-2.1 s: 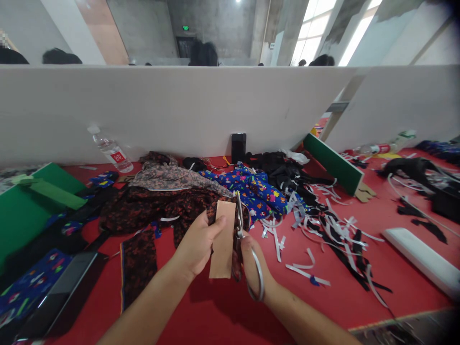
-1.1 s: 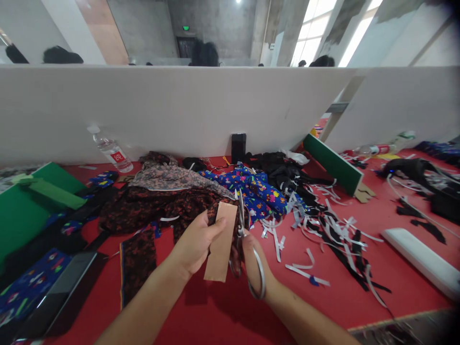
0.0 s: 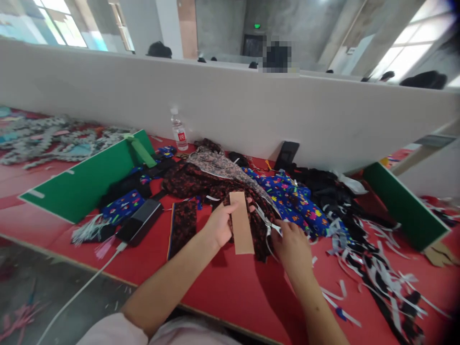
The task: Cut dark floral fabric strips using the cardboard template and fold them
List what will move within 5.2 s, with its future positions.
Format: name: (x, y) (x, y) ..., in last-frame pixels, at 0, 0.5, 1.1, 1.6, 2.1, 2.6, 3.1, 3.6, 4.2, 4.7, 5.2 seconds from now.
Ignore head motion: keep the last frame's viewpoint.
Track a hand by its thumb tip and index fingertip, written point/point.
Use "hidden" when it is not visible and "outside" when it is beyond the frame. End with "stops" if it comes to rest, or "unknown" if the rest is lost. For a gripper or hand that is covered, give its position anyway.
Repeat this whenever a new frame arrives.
brown cardboard template: (241, 223) (228, 230) (220, 212) (216, 204) stops
dark floral fabric strip with striped edge: (183, 228) (183, 228) (188, 239) (184, 223) (224, 246) (229, 250) (234, 253) (225, 249) (229, 251) (226, 244) (227, 248)
narrow dark floral fabric strip: (230, 225) (225, 245) (215, 222) (213, 211) stops
left hand: (240, 202)/(247, 197) (218, 206)/(225, 204) (188, 202)/(187, 195) (190, 232)/(187, 237) (211, 227)/(216, 223) (221, 245)/(224, 224) (220, 243)/(228, 230) (233, 270)/(240, 259) (208, 238)/(208, 227) (207, 226)/(205, 226) (217, 257)/(214, 260)
right hand: (275, 229)/(274, 222) (232, 238)/(235, 242) (228, 215)/(228, 220) (229, 214)/(230, 205) (244, 256)/(235, 236) (255, 257)/(256, 237) (259, 272)/(255, 250) (237, 221)/(234, 214) (251, 252)/(248, 244) (255, 245)/(252, 245) (263, 234)/(259, 230)

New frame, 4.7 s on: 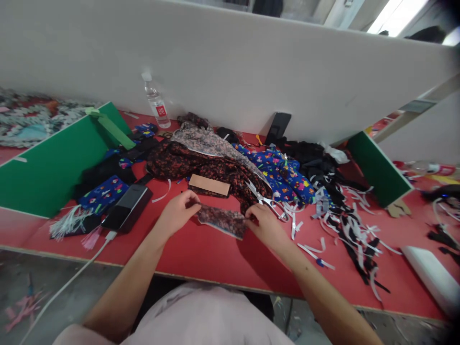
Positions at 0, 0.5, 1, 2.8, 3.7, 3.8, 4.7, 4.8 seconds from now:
silver scissors: (261, 199) (261, 199) (261, 199) (265, 210) (264, 203) (264, 202) (264, 207) (264, 207)
dark floral fabric strip with striped edge: (221, 220) (222, 225) (222, 222) (241, 187) (248, 177) stops
left hand: (200, 206)/(198, 207) (214, 234)/(210, 236) (215, 236)/(210, 257) (223, 163)/(243, 160) (235, 158)/(251, 156) (236, 158)/(252, 157) (236, 161)/(251, 160) (237, 160)/(251, 160)
right hand: (249, 219)/(247, 219) (256, 208)/(252, 205) (224, 252)/(224, 254) (273, 219)/(253, 211) (280, 210)/(258, 212) (280, 210)/(258, 212) (277, 210)/(256, 215) (278, 210)/(256, 215)

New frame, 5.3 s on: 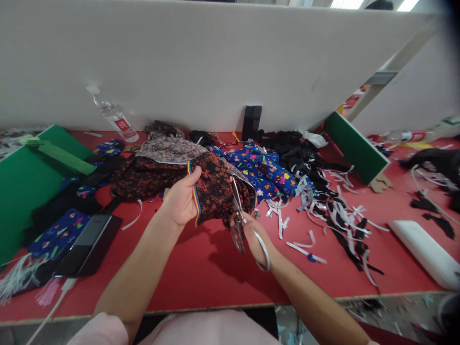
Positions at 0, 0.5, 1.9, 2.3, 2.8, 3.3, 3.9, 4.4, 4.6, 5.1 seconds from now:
dark floral fabric strip with striped edge: (213, 190) (215, 190) (222, 197) (223, 198) stops
left hand: (202, 170)/(219, 168) (203, 171)/(221, 170) (224, 186)/(212, 160) (224, 188)/(213, 160) (224, 187)/(215, 161) (226, 187)/(217, 162) (225, 186)/(216, 161) (227, 186)/(211, 159) (229, 187)/(212, 160) (229, 188)/(214, 162)

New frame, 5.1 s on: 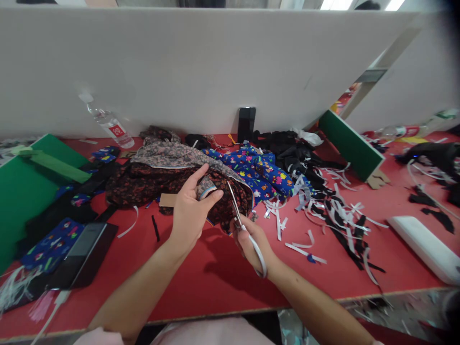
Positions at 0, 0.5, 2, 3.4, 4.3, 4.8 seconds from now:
left hand: (223, 191)/(207, 165) (225, 194)/(212, 167) (223, 192)/(208, 168) (227, 197)/(217, 173) (224, 193)/(212, 171) (227, 196)/(216, 175)

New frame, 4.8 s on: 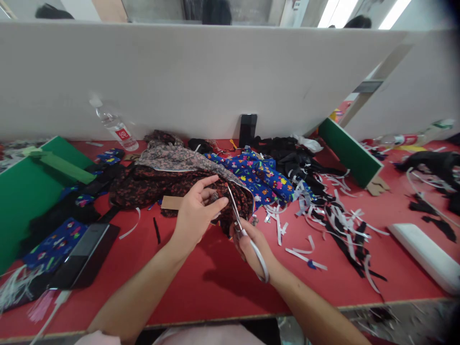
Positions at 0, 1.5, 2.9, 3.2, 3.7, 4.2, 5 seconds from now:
silver scissors: (240, 227) (240, 227) (240, 227) (241, 228) (241, 228) (244, 225) (247, 214)
dark floral fabric strip with striped edge: (223, 206) (223, 210) (223, 214) (224, 215) (225, 217) (228, 220) (211, 222)
left hand: (229, 199)/(219, 178) (228, 195)/(225, 200) (229, 201)/(226, 205) (230, 202)/(228, 206) (232, 206)/(229, 210) (234, 208)/(229, 211) (205, 198)/(208, 195)
right hand: (243, 237)/(232, 239) (240, 238)/(234, 239) (242, 239)/(235, 242) (242, 239)/(233, 240) (243, 240)/(235, 242) (243, 237)/(237, 234) (234, 240)/(231, 215)

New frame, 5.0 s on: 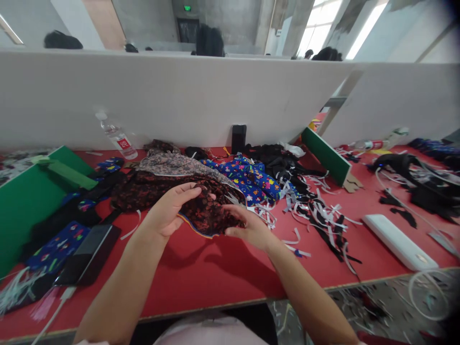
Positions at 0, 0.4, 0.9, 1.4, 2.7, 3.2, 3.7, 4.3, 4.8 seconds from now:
brown cardboard template: (177, 203) (177, 203) (177, 203) (175, 207) (192, 246) (197, 246) (193, 246) (195, 246) (205, 246)
dark floral fabric strip with striped edge: (208, 213) (204, 216) (204, 248) (204, 248) (201, 259) (202, 257) (197, 257) (199, 257) (209, 258)
left hand: (203, 191)/(206, 189) (177, 224)/(180, 225) (191, 258)/(201, 245) (199, 278)/(203, 252) (178, 254)/(180, 242) (187, 252)/(196, 236) (180, 255)/(184, 233) (186, 252)/(192, 238) (191, 251)/(197, 239)
right hand: (228, 229)/(226, 209) (231, 232)/(227, 231) (223, 263)/(220, 258) (192, 215)/(193, 205) (217, 238)/(217, 243) (214, 251)/(217, 240) (217, 256)/(217, 237) (216, 254)/(217, 237) (235, 256)/(233, 233)

